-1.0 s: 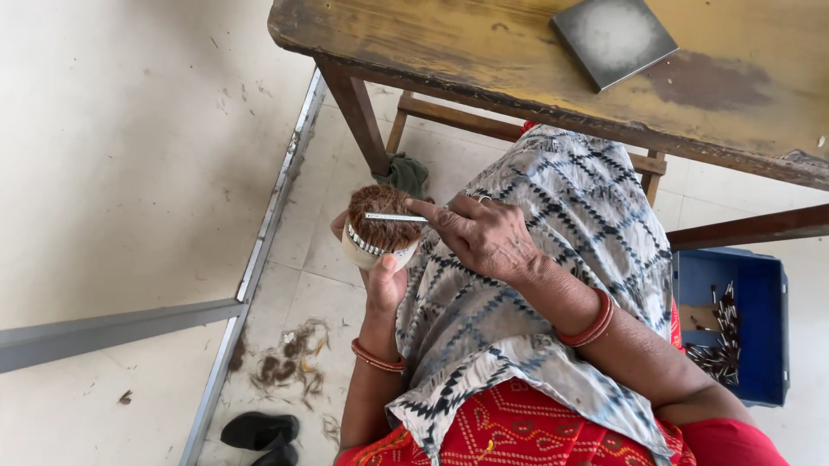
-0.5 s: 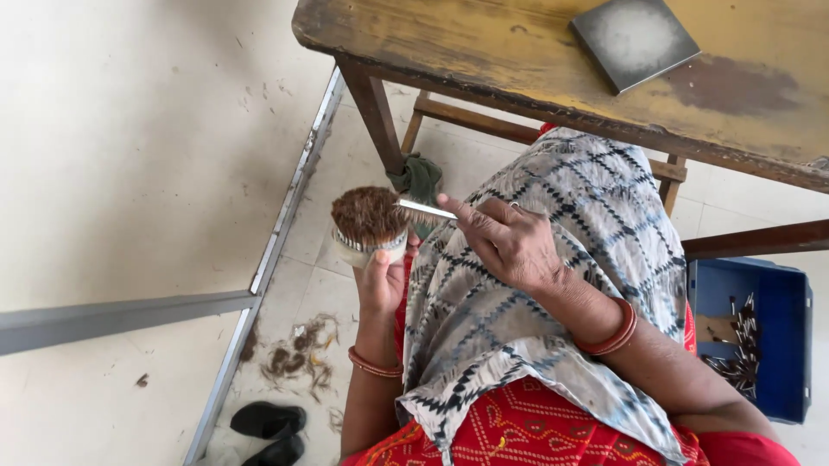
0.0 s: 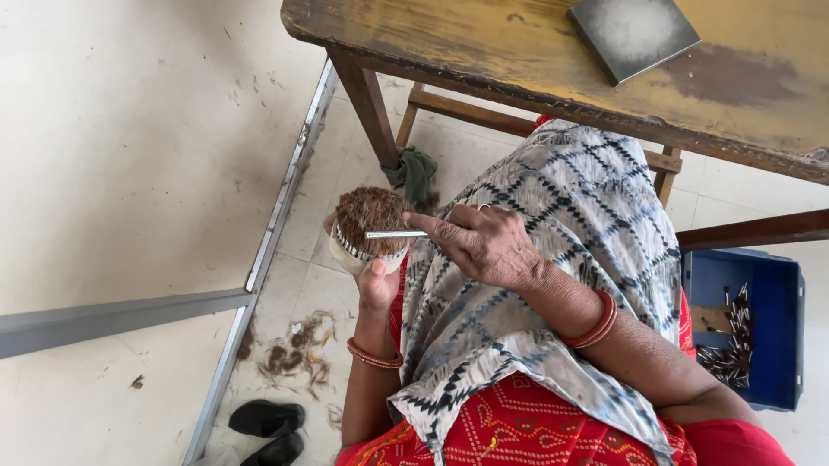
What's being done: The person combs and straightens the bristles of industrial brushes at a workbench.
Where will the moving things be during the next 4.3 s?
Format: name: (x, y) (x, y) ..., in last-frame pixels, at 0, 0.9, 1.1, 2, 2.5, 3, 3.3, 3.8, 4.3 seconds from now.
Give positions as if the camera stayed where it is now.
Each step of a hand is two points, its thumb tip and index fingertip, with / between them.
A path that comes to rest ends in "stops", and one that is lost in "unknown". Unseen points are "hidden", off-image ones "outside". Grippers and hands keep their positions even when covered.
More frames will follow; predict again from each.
round bundle of brown-bristled brushes in a white ring: (370, 228) (377, 218) (378, 211) (425, 241) (399, 226) (470, 299) (369, 203) (376, 221) (381, 218)
metal comb: (403, 234) (410, 228) (411, 206) (451, 148) (424, 242) (455, 106) (434, 182) (413, 249) (418, 245)
left hand: (381, 260)/(357, 208) (382, 255)/(364, 198) (388, 246)/(355, 193) (431, 290)/(411, 209) (390, 255)/(404, 199) (441, 315)/(430, 231) (367, 239)/(387, 205) (361, 255)/(384, 211) (362, 248)/(382, 206)
right hand: (440, 237)/(408, 213) (453, 230)/(419, 204) (443, 214)/(419, 186) (482, 172)/(468, 138) (471, 238)/(432, 215) (437, 193)/(414, 163) (460, 196)/(446, 162) (463, 243)/(421, 222) (460, 236)/(424, 217)

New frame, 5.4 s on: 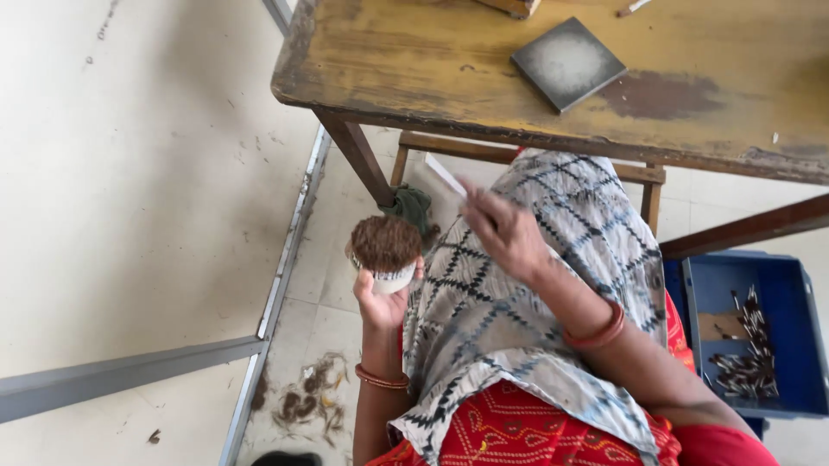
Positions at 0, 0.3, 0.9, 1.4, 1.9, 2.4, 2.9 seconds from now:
round bundle of brown-bristled brushes in a white ring: (385, 251) (375, 238) (368, 251) (382, 223) (387, 238) (393, 278) (426, 197)
metal comb: (449, 179) (405, 262) (374, 228) (441, 220) (416, 252) (391, 177) (507, 224)
left hand: (359, 284)/(379, 235) (365, 267)/(386, 237) (365, 277)/(374, 240) (377, 249)/(399, 220) (376, 266)/(401, 232) (376, 285)/(372, 239) (416, 217)/(396, 171)
right hand: (466, 211)/(461, 178) (450, 261)/(414, 239) (408, 234)/(384, 209) (466, 236)/(454, 203) (462, 254)/(425, 228) (440, 198)/(433, 188) (515, 244)/(512, 224)

